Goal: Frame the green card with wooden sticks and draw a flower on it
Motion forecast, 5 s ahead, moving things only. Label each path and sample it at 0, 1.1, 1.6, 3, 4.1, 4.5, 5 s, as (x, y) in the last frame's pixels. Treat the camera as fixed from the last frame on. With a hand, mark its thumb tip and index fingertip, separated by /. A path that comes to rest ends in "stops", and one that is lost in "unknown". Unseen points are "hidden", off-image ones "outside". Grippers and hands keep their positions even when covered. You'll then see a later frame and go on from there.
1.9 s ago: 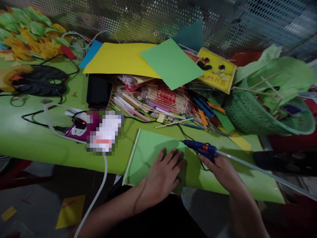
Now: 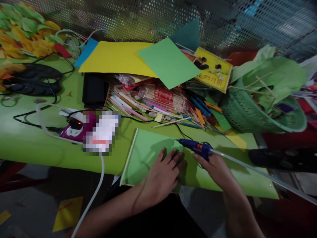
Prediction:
blue hot glue gun: (197, 147) (196, 148) (200, 149) (202, 149) (239, 148) (225, 146) (225, 148)
left hand: (181, 178)/(186, 161) (180, 178)/(186, 161) (181, 178)/(186, 161) (181, 178)/(186, 162) (168, 156)/(173, 145) (158, 125)/(157, 125) (156, 120)/(156, 122)
right hand: (194, 153)/(194, 154) (193, 154)/(192, 153) (197, 155)/(196, 155) (199, 155)/(197, 155) (237, 149)/(228, 151) (232, 151)/(227, 154) (222, 138)/(218, 136)

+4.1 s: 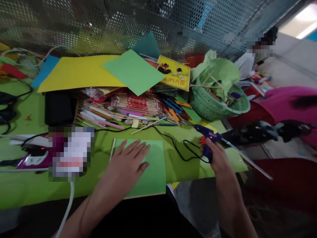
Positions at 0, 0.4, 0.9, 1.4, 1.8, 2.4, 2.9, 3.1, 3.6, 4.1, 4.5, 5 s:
blue hot glue gun: (208, 136) (200, 138) (197, 140) stops
thin wooden stick: (149, 126) (149, 126) (150, 125) (166, 114) (139, 133) (139, 142) (139, 142) (139, 142) (139, 142) stops
left hand: (147, 160)/(151, 148) (135, 132)/(135, 132) (133, 128)/(134, 129) (142, 134)/(143, 136) (117, 121)/(119, 124) (118, 132)/(121, 132) (118, 135)/(121, 137) (118, 138)/(121, 140) (118, 139)/(120, 141) stops
right hand: (206, 138)/(202, 141) (205, 140)/(203, 144) (190, 132)/(188, 130) (157, 122)/(155, 122) (150, 139)/(148, 138) (145, 142)/(143, 143) (144, 143)/(142, 143) (144, 142)/(142, 143) (145, 141)/(142, 143) (155, 134)/(151, 134) (167, 143)/(162, 141) (163, 150)/(158, 143)

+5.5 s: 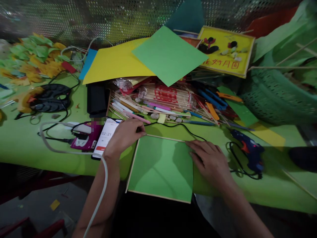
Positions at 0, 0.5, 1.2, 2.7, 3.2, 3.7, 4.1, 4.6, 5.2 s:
thin wooden stick: (167, 139) (165, 140) (159, 137) (159, 137) (163, 139) (164, 138) (165, 138) (167, 138) (168, 138)
left hand: (143, 132)/(143, 134) (144, 127)/(147, 129) (141, 117)/(141, 123) (142, 121)/(144, 125) (149, 133)/(150, 135) (151, 132)/(151, 135) (150, 133)/(150, 135) (151, 133)/(151, 135) (150, 129)/(151, 130)
right hand: (192, 151)/(186, 143) (190, 151)/(186, 141) (154, 146)/(147, 137) (152, 144)/(146, 138) (178, 148)/(171, 138) (178, 149)/(172, 140) (191, 145)/(185, 134) (197, 151)/(191, 143) (197, 152)/(192, 142)

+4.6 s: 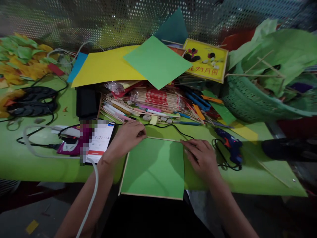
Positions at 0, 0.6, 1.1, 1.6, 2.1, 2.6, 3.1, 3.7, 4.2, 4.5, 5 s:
left hand: (143, 134)/(144, 136) (142, 130)/(144, 131) (146, 158)/(146, 141) (148, 156)/(146, 139) (145, 153)/(145, 138) (137, 147)/(139, 134) (132, 142)/(135, 134) (130, 141)/(133, 133) stops
right hand: (187, 149)/(181, 142) (187, 150)/(182, 141) (194, 151)/(190, 145) (194, 152)/(191, 147) (189, 153)/(184, 145) (185, 146)/(178, 137) (175, 142)/(168, 136) (173, 143)/(168, 135) (177, 141)/(171, 135) (176, 142)/(170, 135) (181, 138)/(176, 132)

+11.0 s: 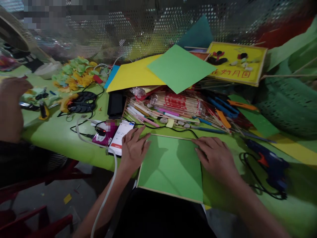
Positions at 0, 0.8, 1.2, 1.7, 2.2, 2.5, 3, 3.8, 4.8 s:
green card with stick border: (171, 166) (171, 166) (171, 166) (171, 166) (171, 165) (170, 166) (174, 178) (177, 165) (178, 163)
thin wooden stick: (172, 137) (172, 137) (172, 137) (172, 137) (174, 137) (173, 138) (160, 146) (152, 156) (152, 158)
left hand: (148, 140)/(150, 135) (148, 141)/(152, 134) (149, 141)/(152, 134) (149, 141)/(152, 134) (151, 141)/(153, 134) (151, 142)/(153, 136) (144, 160)/(142, 164) (150, 150)/(157, 141) (155, 145)/(160, 137)
right hand: (198, 147)/(193, 141) (197, 147)/(192, 141) (197, 147)/(192, 141) (198, 146)/(193, 141) (207, 155)/(201, 145) (197, 193)/(188, 177) (195, 177)/(188, 163) (212, 155)/(206, 142) (212, 158)/(215, 142)

